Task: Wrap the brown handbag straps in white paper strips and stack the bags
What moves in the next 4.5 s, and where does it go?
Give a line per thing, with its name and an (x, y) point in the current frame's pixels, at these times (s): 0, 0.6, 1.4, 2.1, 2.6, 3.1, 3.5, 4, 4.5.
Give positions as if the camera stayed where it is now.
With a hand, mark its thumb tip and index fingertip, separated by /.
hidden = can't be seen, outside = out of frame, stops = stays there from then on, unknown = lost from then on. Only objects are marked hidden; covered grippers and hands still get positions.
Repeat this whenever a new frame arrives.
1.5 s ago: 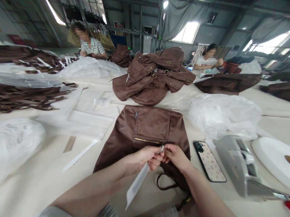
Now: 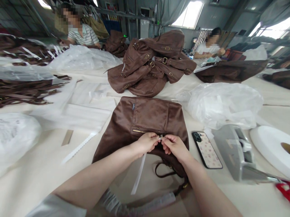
brown leather handbag: (147, 125) (146, 125) (145, 126) (139, 113) (137, 112) (135, 112) (137, 114) (141, 115) (140, 117)
long white paper sleeve: (140, 171) (134, 172) hidden hidden hidden hidden hidden hidden (128, 136)
long white paper sleeve: hidden hidden hidden hidden hidden hidden (156, 133) (139, 145) (135, 169)
left hand: (162, 135)/(159, 141) (161, 141)/(159, 144) (163, 151)/(170, 139) (156, 122)/(158, 113) (155, 122)/(158, 114) (155, 122)/(158, 114) (159, 120)/(159, 128) (161, 125)/(157, 126) (163, 147)/(153, 151)
right hand: (161, 138)/(162, 144) (160, 136)/(162, 146) (167, 167)/(163, 163) (175, 160)/(174, 160) (214, 122)/(208, 122) (211, 117)/(206, 119) (157, 154)/(155, 157) (175, 138)/(171, 142) (164, 151)/(167, 155)

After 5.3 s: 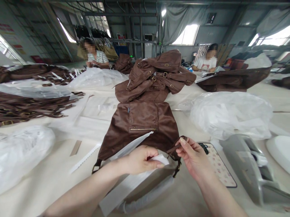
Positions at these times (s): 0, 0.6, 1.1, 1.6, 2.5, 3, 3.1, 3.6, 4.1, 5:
long white paper sleeve: (131, 184) (132, 181) (133, 184) (143, 199) (100, 192) (110, 194) (109, 193) (112, 185) (130, 183) (138, 177)
right hand: (181, 141)/(179, 143) (177, 142)/(175, 146) (174, 143)/(175, 149) (165, 152)/(169, 161) (165, 161)/(154, 154) (163, 164)/(154, 153) (165, 160)/(158, 151) (161, 161)/(159, 161) (173, 156)/(165, 154) (178, 151)/(175, 152)

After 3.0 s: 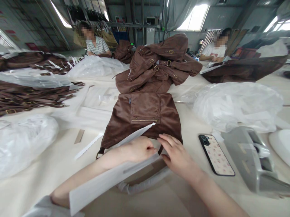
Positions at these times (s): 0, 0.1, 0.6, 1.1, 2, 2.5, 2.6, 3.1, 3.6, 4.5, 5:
brown leather handbag: (145, 118) (144, 117) (144, 118) (145, 117) (148, 118) (146, 118) (146, 118) (144, 118) (144, 117) (139, 118) (139, 117)
long white paper sleeve: (113, 178) (112, 177) (115, 170) (132, 169) (140, 164) (140, 163) (140, 163) (161, 143) (139, 169) (137, 166) (145, 155)
left hand: (158, 151)/(148, 157) (156, 152)/(145, 158) (154, 149)/(145, 154) (162, 145)/(152, 152) (170, 145)/(162, 150) (166, 142)/(165, 147) (165, 142)/(165, 147) (163, 141)/(164, 143) (163, 142)/(165, 144) (169, 146)/(163, 151) (166, 143)/(161, 149)
right hand: (164, 153)/(156, 142) (166, 150)/(159, 141) (162, 150)/(160, 150) (174, 146)/(166, 144) (179, 142)/(176, 142) (177, 147)/(172, 144) (174, 147)/(170, 144) (169, 143)/(168, 144) (169, 142)/(166, 142) (231, 158)/(226, 152) outside/(286, 182)

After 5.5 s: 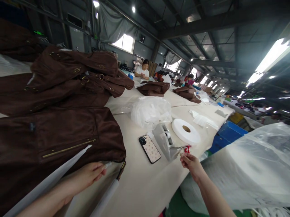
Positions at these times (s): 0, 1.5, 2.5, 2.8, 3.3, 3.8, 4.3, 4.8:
right hand: (181, 155)/(182, 159) (110, 173)/(111, 176) (117, 170)/(118, 175) (121, 165)/(117, 161) (120, 164)/(108, 169) (114, 164)/(108, 169) (118, 168)/(113, 174) (126, 157)/(122, 156)

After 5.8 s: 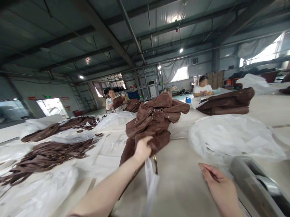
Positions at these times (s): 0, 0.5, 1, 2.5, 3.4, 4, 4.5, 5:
brown leather handbag: (143, 151) (144, 149) (134, 166) (134, 166) (151, 159) (153, 162) stops
long white paper sleeve: (149, 178) (137, 185) hidden hidden hidden hidden hidden hidden
small white paper piece: hidden hidden hidden (204, 165) (160, 168) (161, 173) stops
left hand: (152, 145)/(155, 142) (126, 154)/(131, 165) unknown
right hand: (201, 167)/(200, 167) (195, 169)/(195, 170) (182, 181)/(182, 182) (207, 167)/(203, 166) (170, 170)/(174, 174) (167, 175)/(167, 181) (167, 177)/(167, 180) (167, 181)/(165, 181)

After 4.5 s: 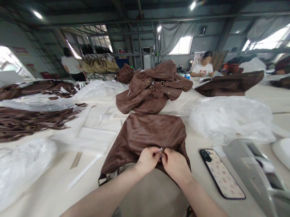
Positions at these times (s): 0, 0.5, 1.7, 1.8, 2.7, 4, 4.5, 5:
brown leather handbag: (150, 139) (150, 139) (148, 138) (148, 138) (148, 138) (140, 138) (141, 137) (145, 140)
left hand: (161, 152)/(163, 158) (162, 150)/(164, 156) (157, 152)/(161, 151) (158, 152)/(161, 150) (158, 154)/(162, 150) (161, 153)/(158, 156) (161, 153)/(159, 155) (155, 152)/(157, 153)
right hand: (165, 154)/(165, 157) (164, 158)/(162, 158) (162, 146)/(160, 150) (163, 146)/(160, 150) (159, 150)/(162, 154) outside outside (262, 183)/(264, 183)

